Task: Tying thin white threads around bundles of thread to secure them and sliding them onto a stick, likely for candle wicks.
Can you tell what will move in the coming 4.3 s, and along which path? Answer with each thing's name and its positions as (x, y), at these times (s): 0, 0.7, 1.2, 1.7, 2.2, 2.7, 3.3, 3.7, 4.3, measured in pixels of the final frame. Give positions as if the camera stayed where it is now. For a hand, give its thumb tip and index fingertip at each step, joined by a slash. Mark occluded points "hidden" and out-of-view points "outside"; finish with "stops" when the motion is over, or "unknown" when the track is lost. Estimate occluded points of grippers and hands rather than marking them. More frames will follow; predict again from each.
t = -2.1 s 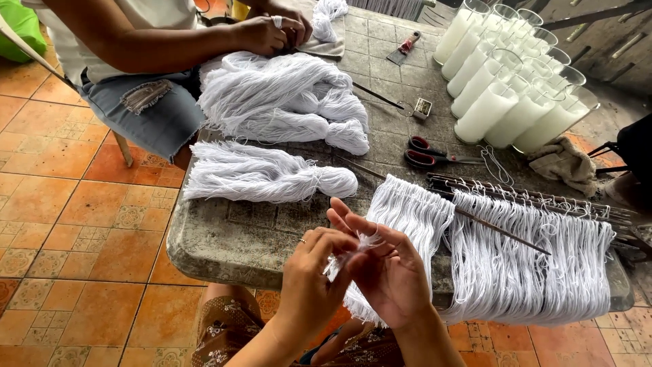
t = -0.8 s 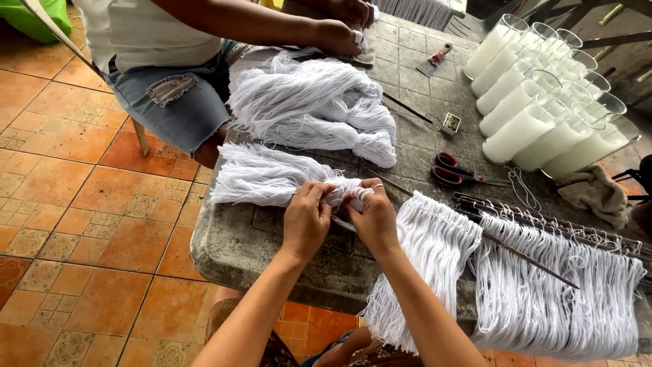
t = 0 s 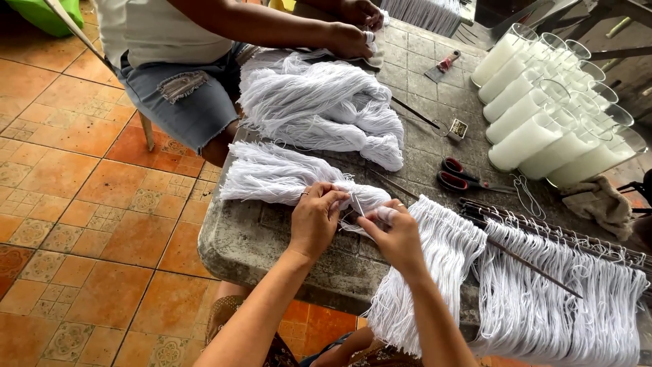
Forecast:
small bunch of knotted white wick loops: (386, 215) (442, 244) (462, 235) (328, 252) (329, 251) (368, 249) (489, 261) (436, 259) (455, 291)
thin white wick strand: (357, 205) (392, 273) (336, 260) (303, 257) (302, 253) (333, 249) (378, 258) (390, 270) (346, 314)
left hand: (336, 206)/(348, 199) (387, 269)/(407, 251) (278, 243)/(280, 240) (295, 253)/(285, 251) (292, 240)/(286, 233) (342, 240)/(341, 214) (351, 258)/(353, 257) (383, 294)/(379, 296) (406, 300)/(407, 284)
right hand: (359, 226)/(365, 225) (418, 254)/(428, 257) (425, 249)/(439, 249) (312, 268)/(316, 265) (312, 269)/(316, 267) (336, 255)/(340, 252) (448, 256)/(462, 255) (395, 269)/(393, 258) (415, 303)/(414, 298)

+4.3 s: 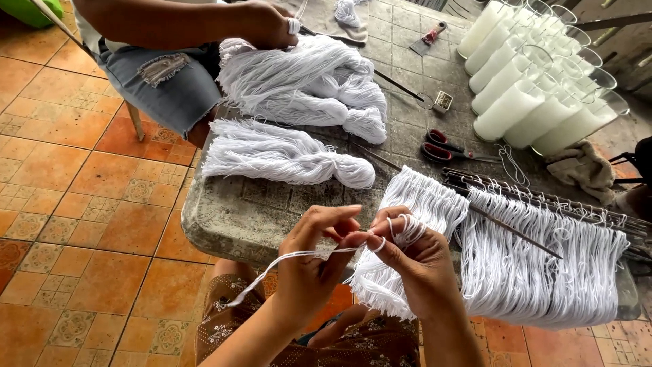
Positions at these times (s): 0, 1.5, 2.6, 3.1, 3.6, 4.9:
wooden stick hung with white wicks: (425, 204) (425, 204) (425, 204) (425, 204) (425, 204) (383, 239)
small bunch of knotted white wick loops: (410, 229) (369, 242) (399, 237) (401, 250) (477, 267) (538, 282)
thin white wick strand: (306, 254) (349, 238) (365, 234) (395, 242) (449, 255) hidden
left hand: (361, 238)/(360, 221) (329, 223)/(330, 226) (365, 235)/(365, 228) (394, 243)/(396, 233) (451, 251)/(459, 242) (333, 212)/(333, 201)
right hand: (373, 243)/(372, 239) (367, 235)/(355, 243) (367, 243)/(362, 242) (407, 249)/(401, 243) (454, 267)/(458, 284) (551, 287)/(532, 280)

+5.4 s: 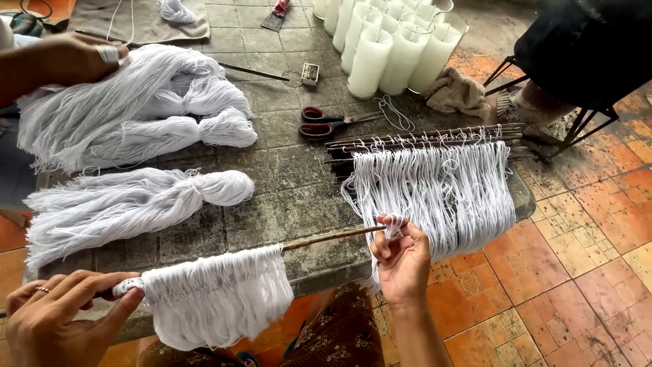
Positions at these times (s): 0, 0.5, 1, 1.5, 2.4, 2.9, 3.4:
wooden stick hung with white wicks: (219, 285) (218, 286) (222, 286) (224, 290) (325, 262) (350, 301) (321, 210)
small bunch of knotted white wick loops: (392, 227) (391, 229) (382, 236) (377, 243) hidden hidden hidden
left hand: (136, 283)/(129, 276) (133, 281)/(129, 273) (142, 284)/(143, 278) (151, 286)/(150, 276) (260, 265)/(257, 239) (304, 288)/(298, 281) (293, 176)/(289, 171)
right hand: (409, 226)/(392, 223) (406, 227)/(391, 225) (411, 224)/(375, 232) (391, 231)/(361, 234) (361, 269)/(354, 283) (365, 329)/(320, 273) (349, 335)/(351, 320)

